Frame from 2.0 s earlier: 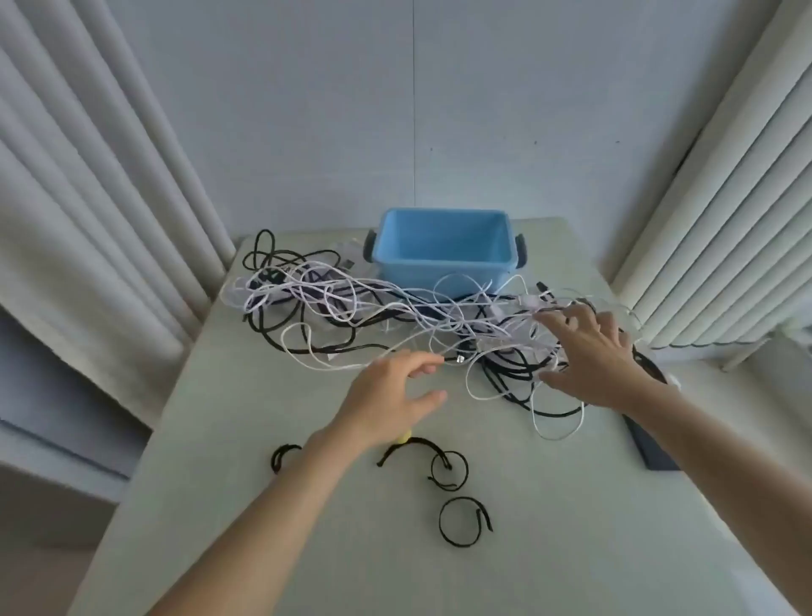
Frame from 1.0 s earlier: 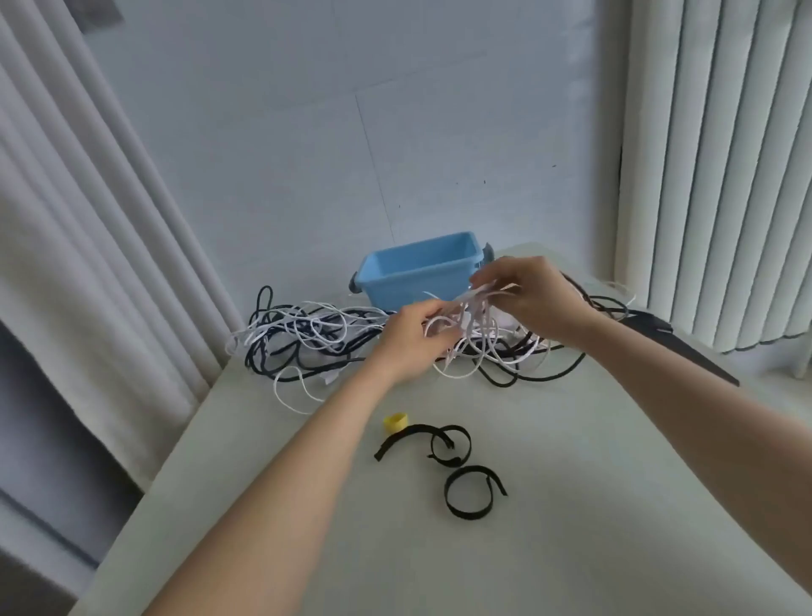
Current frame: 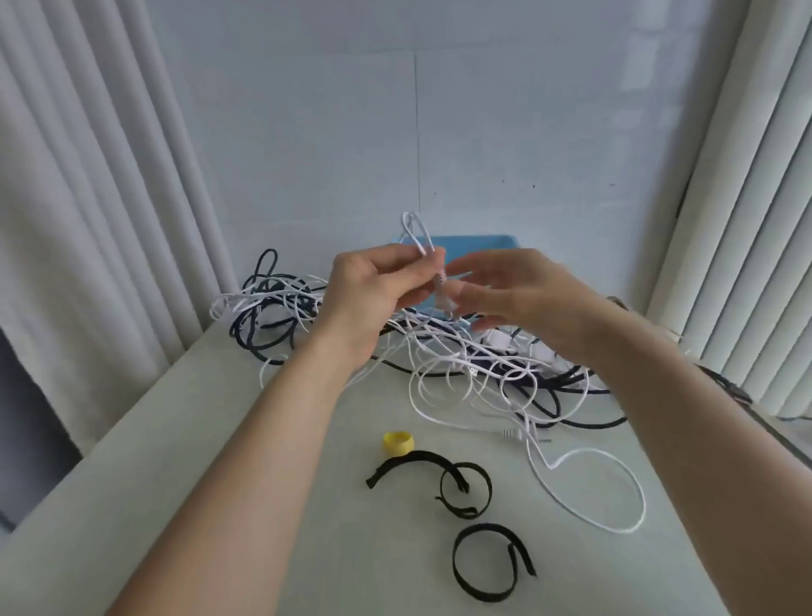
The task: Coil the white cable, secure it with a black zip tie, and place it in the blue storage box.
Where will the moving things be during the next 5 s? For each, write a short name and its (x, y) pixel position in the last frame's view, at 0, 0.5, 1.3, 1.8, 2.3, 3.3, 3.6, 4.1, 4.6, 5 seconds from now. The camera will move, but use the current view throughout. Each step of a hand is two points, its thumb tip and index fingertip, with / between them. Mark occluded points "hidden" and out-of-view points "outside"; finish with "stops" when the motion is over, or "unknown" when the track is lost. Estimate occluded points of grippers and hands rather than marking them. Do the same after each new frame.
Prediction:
white power cable: (429, 267) (435, 250) (481, 275) (490, 288) (468, 295) (427, 282) (490, 258) (535, 303) (473, 327) (450, 322)
left hand: (439, 260)/(443, 260) (342, 243)/(357, 255) (344, 279)/(343, 236) (454, 362)/(462, 351) (408, 294)/(422, 300) (397, 256)/(417, 248) (427, 284)/(437, 289) (454, 331)/(456, 323) (441, 270)/(444, 292) (442, 275)/(458, 300)
right hand: (445, 289)/(441, 277) (520, 261)/(515, 263) (513, 278)/(483, 246) (517, 253)/(501, 177) (542, 298)/(512, 242) (453, 272)/(480, 312) (547, 227)/(569, 252) (539, 254)/(518, 259) (451, 272)/(436, 347) (458, 267)/(500, 301)

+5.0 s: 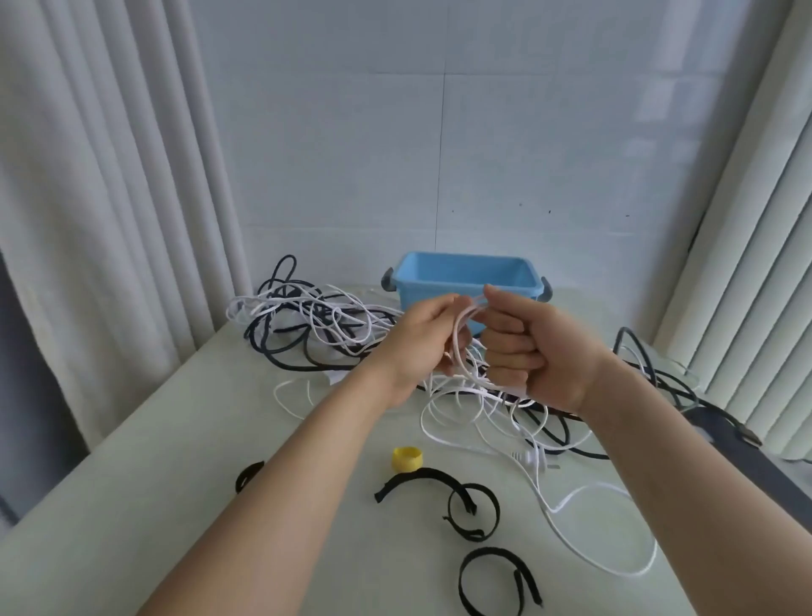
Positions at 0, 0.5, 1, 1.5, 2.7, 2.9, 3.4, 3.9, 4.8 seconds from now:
white power cable: (469, 343) (541, 283) (598, 300) (502, 327) (590, 286) (590, 298) (505, 335) (512, 296) (525, 301)
left hand: (465, 296)/(480, 322) (471, 321)/(482, 328) (488, 321)/(495, 327) (436, 245)/(451, 268) (498, 355)/(500, 370) (505, 355)/(500, 362) (459, 296)/(465, 304) (448, 365)/(442, 372) (507, 278)/(519, 283)
right hand: (482, 290)/(523, 327) (591, 254)/(583, 256) (610, 262)/(593, 256) (506, 286)/(472, 326) (598, 240)/(587, 241) (594, 257)/(592, 260) (503, 289)/(469, 342) (541, 255)/(535, 272) (530, 246)/(518, 287)

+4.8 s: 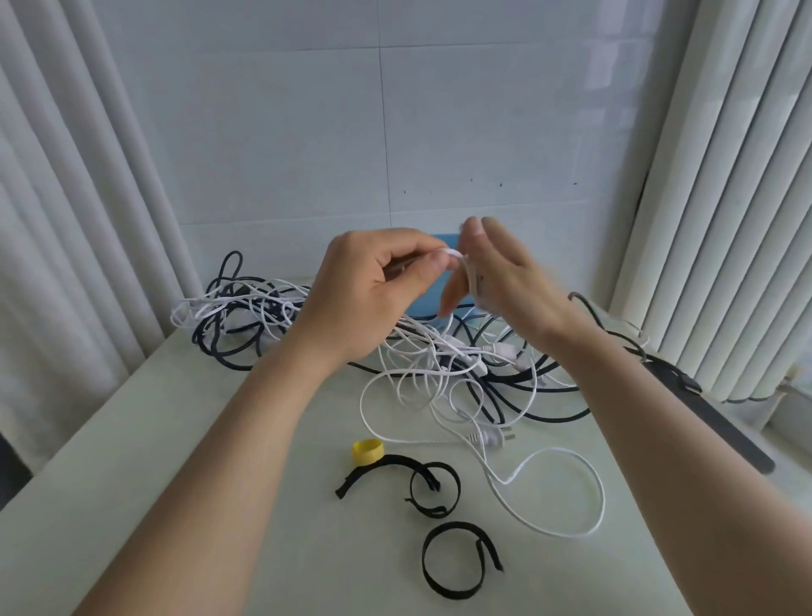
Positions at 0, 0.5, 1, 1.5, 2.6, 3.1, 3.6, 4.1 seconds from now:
white power cable: (464, 277) (444, 276) (535, 216) (525, 253) (441, 313) (456, 404) (471, 425) (480, 428)
black cable tie: (392, 460) (392, 460) (392, 460) (392, 460) (392, 460) (392, 460) (398, 452) (404, 444)
left hand: (441, 254)/(455, 259) (403, 244)/(410, 270) (437, 339)/(450, 348) (452, 307)/(459, 308) (426, 290)/(447, 291) (425, 418)/(435, 390) (428, 530)/(437, 523) (361, 473)/(375, 455)
right hand: (464, 220)/(459, 263) (465, 207)/(496, 259) (585, 177)/(594, 222) (534, 198)/(513, 223) (449, 268)/(448, 304) (479, 356)/(472, 392) (489, 377)/(479, 412) (493, 385)/(486, 416)

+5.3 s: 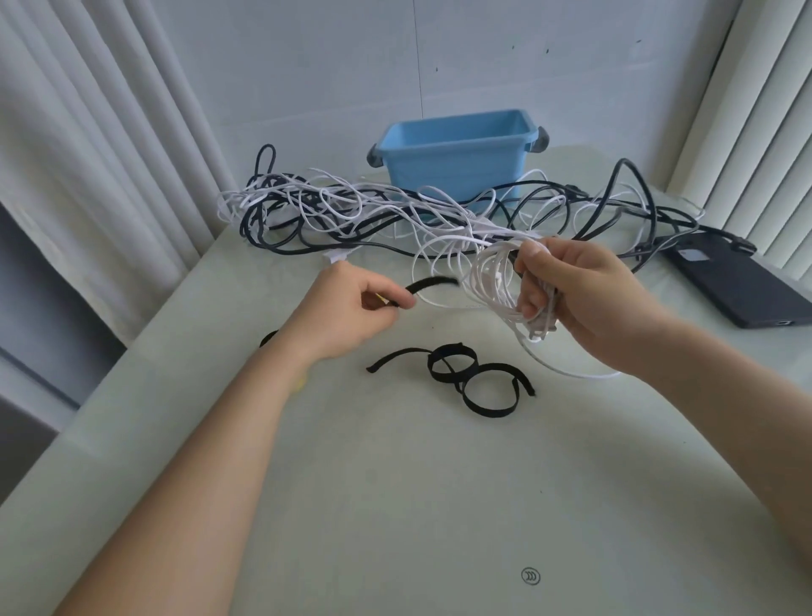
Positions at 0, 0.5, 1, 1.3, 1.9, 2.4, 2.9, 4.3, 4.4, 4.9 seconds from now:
white power cable: (507, 282) (521, 258) (500, 286) (499, 292) (475, 319) (476, 326) (469, 334) (476, 333) (477, 333) (474, 324)
black cable tie: (425, 283) (477, 290) (474, 292) (465, 291) (465, 284) (464, 282) (460, 283) (474, 307) (477, 312) (470, 301)
left hand: (392, 311)/(413, 304) (444, 330)/(456, 319) (461, 308)/(463, 296) (459, 313)/(470, 285) (477, 291)/(469, 287) (471, 289)/(469, 277) (466, 272)/(463, 271) (470, 289)/(482, 317) (472, 290)/(485, 317) (464, 289)/(469, 316)
right hand: (522, 246)/(517, 276) (519, 241)/(497, 258) (492, 280)/(475, 284) (489, 290)/(476, 291) (476, 311)/(472, 282) (483, 295)/(478, 278) (475, 306)/(461, 290) (483, 293)/(468, 286) (485, 295)/(470, 287) (460, 332)/(459, 278)

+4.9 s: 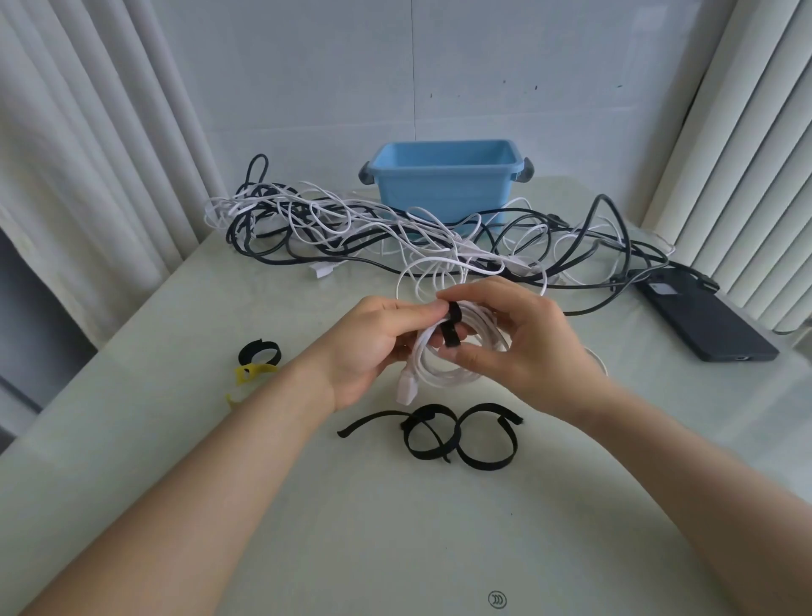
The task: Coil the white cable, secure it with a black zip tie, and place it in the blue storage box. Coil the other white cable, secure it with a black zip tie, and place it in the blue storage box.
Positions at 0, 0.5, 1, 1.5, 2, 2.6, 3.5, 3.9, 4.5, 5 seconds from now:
white power cable: (454, 347) (460, 355) (459, 351) (458, 360) (479, 320) (464, 157) (435, 169) (413, 205) hidden hidden
black cable tie: (452, 324) (456, 327) (463, 307) (462, 322) (507, 287) (489, 138) (457, 154) (412, 191) hidden hidden
left hand: (446, 311)/(450, 337) (445, 313)/(464, 337) (449, 310)/(456, 339) (458, 317)/(455, 345) (423, 263)/(438, 276) (422, 175)/(414, 176) (412, 226)/(432, 216) (407, 236)/(428, 228) (403, 193)/(419, 154) (412, 254)/(420, 240)
right hand: (441, 353)/(442, 301) (478, 326)/(458, 307) (459, 321)/(463, 315) (466, 319)/(453, 310) (504, 296)/(498, 284) (489, 143)/(484, 142) (457, 158)/(457, 157) (441, 188)/(451, 183) (474, 214)/(465, 215) (464, 278)/(464, 277)

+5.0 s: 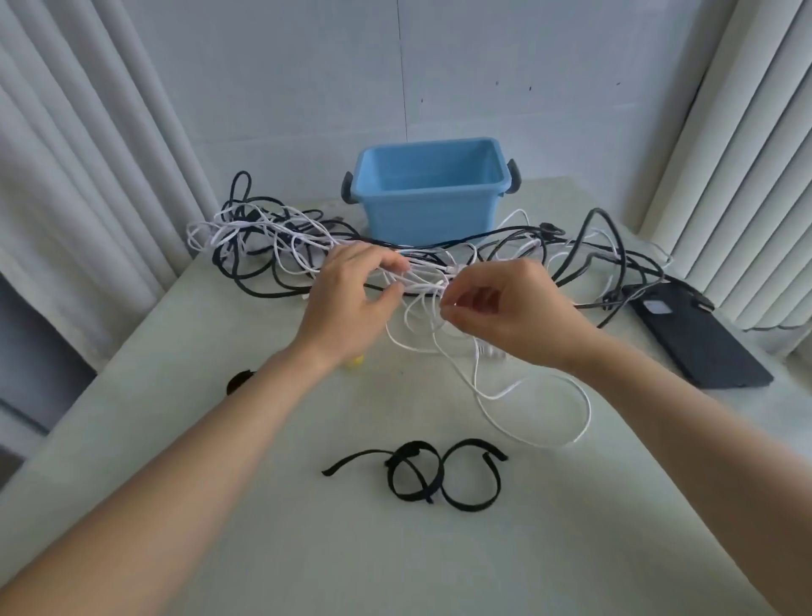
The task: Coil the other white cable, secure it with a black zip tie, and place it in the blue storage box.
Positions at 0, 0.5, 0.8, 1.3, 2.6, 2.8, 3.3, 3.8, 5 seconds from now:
white power cable: (482, 375) (482, 375) (489, 355) (459, 390) (428, 354) (421, 371) (419, 337) (493, 284) (468, 266)
black cable tie: (369, 452) (382, 437) (358, 393) hidden hidden (326, 402) stops
curled black cable tie: (415, 471) (421, 439) (391, 385) (377, 396) (365, 379) stops
left hand: (396, 282)/(404, 267) (420, 489)/(430, 444) (384, 402)/(385, 384) (401, 411)/(411, 398) (398, 324)/(408, 305) (383, 315)/(397, 299) (398, 184)/(415, 168) (451, 218)/(454, 232) (426, 146)/(441, 193)
right hand: (446, 311)/(446, 310) (462, 396)/(467, 358) (486, 372)/(472, 376) (493, 382)/(449, 364) (526, 316)/(518, 321) (501, 357)/(495, 350) (465, 257)/(455, 262) (511, 133)/(503, 151) (460, 207)/(440, 212)

